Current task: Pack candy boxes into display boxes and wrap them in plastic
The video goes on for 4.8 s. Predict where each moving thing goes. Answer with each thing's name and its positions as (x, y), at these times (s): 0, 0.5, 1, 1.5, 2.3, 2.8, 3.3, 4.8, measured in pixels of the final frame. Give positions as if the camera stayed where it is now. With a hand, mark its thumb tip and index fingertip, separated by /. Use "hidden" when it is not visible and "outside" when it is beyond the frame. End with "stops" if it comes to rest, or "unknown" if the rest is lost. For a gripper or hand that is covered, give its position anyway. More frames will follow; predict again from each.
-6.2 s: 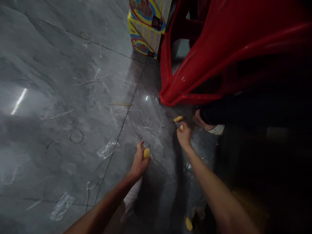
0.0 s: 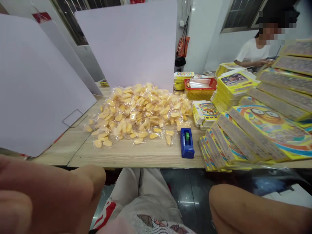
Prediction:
pile of wrapped yellow candies: (139, 114) (139, 114) (139, 114) (141, 115) (134, 117) (127, 115) (136, 118) (130, 115)

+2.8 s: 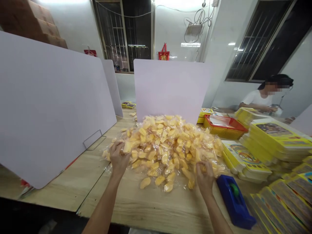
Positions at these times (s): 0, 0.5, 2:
left hand: (128, 150)/(125, 144) (160, 114)/(161, 109) (139, 178)/(144, 163)
right hand: (198, 164)/(198, 164) (187, 119)/(187, 119) (164, 176)/(162, 173)

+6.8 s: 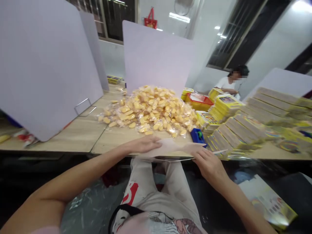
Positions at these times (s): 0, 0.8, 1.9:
white and yellow display box: (175, 148) (157, 152) (158, 154)
left hand: (164, 143)/(159, 149) (157, 127)/(151, 130) (145, 150)/(140, 141)
right hand: (196, 159)/(193, 159) (156, 153)/(159, 161) (163, 161)/(162, 158)

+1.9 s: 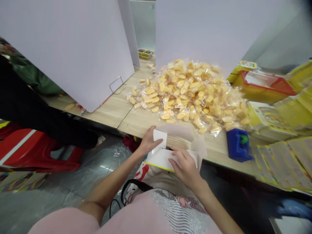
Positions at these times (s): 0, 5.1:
white and yellow display box: (175, 150) (190, 133)
left hand: (162, 139)/(159, 129) (305, 186)/(280, 127)
right hand: (179, 161)/(178, 158) (273, 183)/(260, 149)

